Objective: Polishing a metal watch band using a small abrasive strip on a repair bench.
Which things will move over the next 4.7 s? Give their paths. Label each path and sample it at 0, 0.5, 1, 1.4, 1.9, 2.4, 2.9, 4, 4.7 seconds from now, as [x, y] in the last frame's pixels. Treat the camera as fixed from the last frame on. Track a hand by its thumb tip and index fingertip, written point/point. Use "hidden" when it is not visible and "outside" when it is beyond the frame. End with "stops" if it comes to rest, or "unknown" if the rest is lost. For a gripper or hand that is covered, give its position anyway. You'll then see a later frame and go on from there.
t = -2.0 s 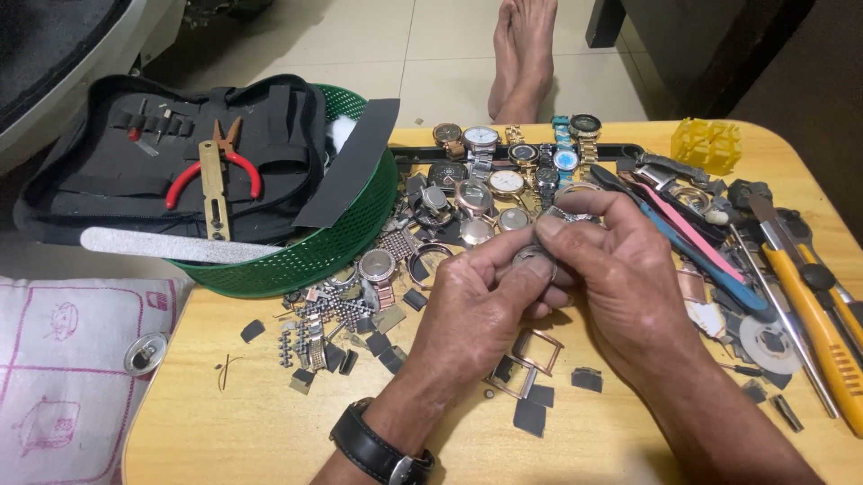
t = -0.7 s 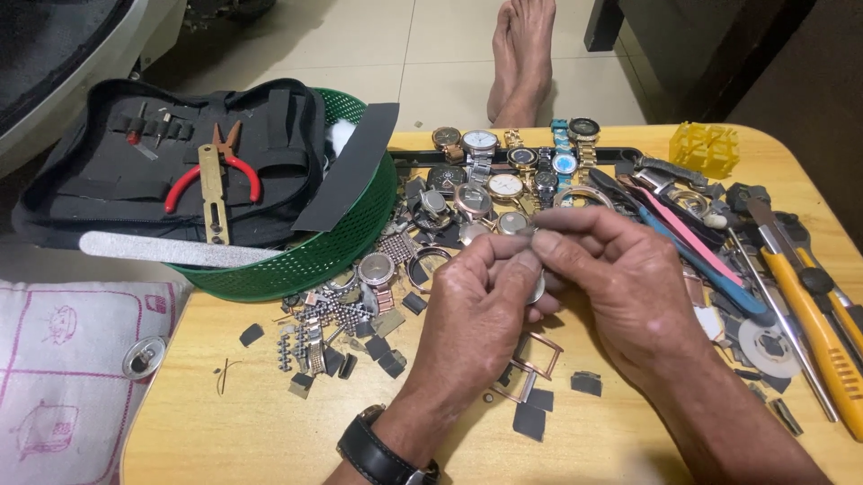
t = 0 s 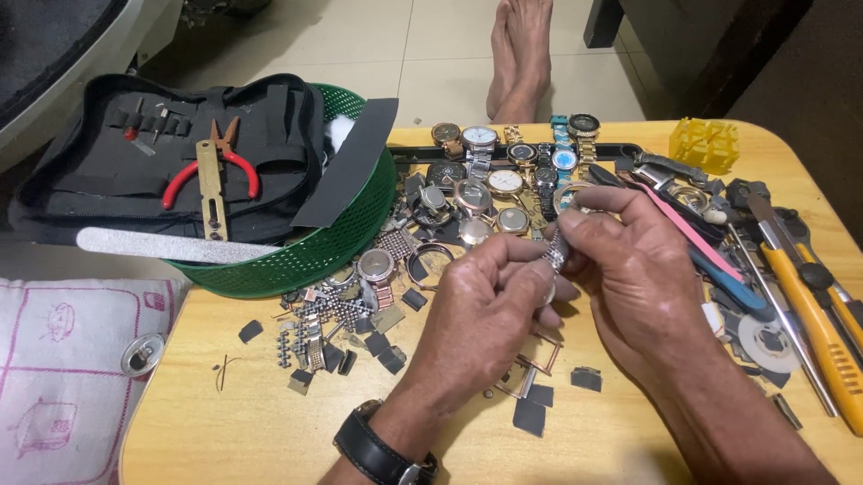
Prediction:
silver wristwatch with metal link band: [552, 264] [549, 263] [525, 249] [525, 254] [530, 258] [542, 264] [543, 266] [537, 264] [547, 273]
small dark gray abrasive strip: [561, 238] [556, 232] [566, 234] [539, 223] [546, 225] [554, 226] hidden [541, 222] [574, 231]
left hand: [543, 271]/[555, 263] [557, 279]/[563, 259] [531, 258]/[543, 240] [528, 264]/[549, 227] [535, 263]/[560, 226] [542, 273]/[563, 233] [539, 280]/[552, 230] [550, 275]/[538, 210] [552, 290]/[568, 257]
right hand: [573, 224]/[577, 192] [575, 222]/[577, 190] [582, 216]/[576, 200] [559, 231]/[562, 219] [553, 229]/[552, 198] [566, 223]/[564, 209] [584, 214]/[580, 197] [557, 225]/[564, 201] [583, 216]/[599, 190]

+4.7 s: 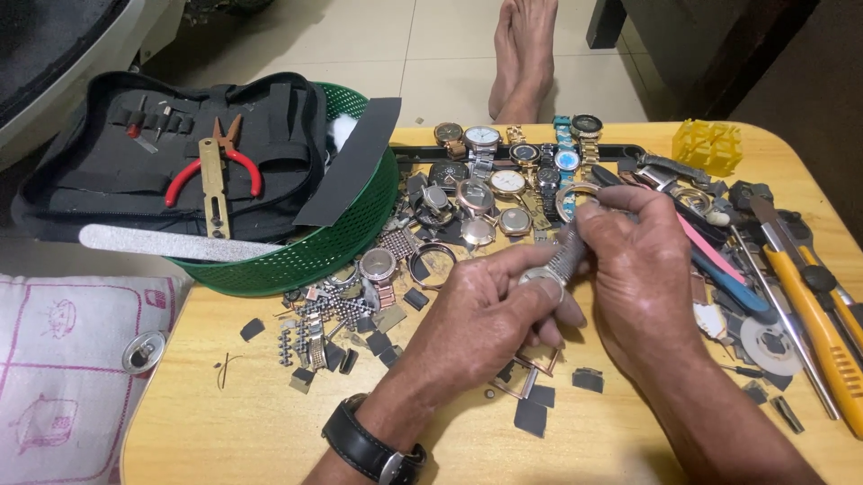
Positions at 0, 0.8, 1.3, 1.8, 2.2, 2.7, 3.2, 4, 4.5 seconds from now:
silver wristwatch with metal link band: [550, 273] [528, 252] [525, 252] [541, 266] stops
small dark gray abrasive strip: [577, 232] [536, 228] [537, 223] [572, 225] [575, 227] [581, 214] [577, 227] [563, 235] [580, 216]
left hand: [555, 291]/[571, 258] [538, 262]/[560, 238] [532, 260]/[552, 221] [548, 276]/[546, 227] [546, 276]/[559, 241] [543, 271]/[559, 235] [544, 283]/[556, 231] [544, 282]/[556, 238] [544, 279]/[559, 239]
right hand: [586, 217]/[602, 191] [563, 227]/[566, 214] [556, 232]/[546, 196] [586, 219]/[589, 189] [590, 227]/[591, 188] [597, 216]/[591, 191] [590, 222]/[592, 189] [578, 231]/[591, 189] [592, 213]/[591, 193]

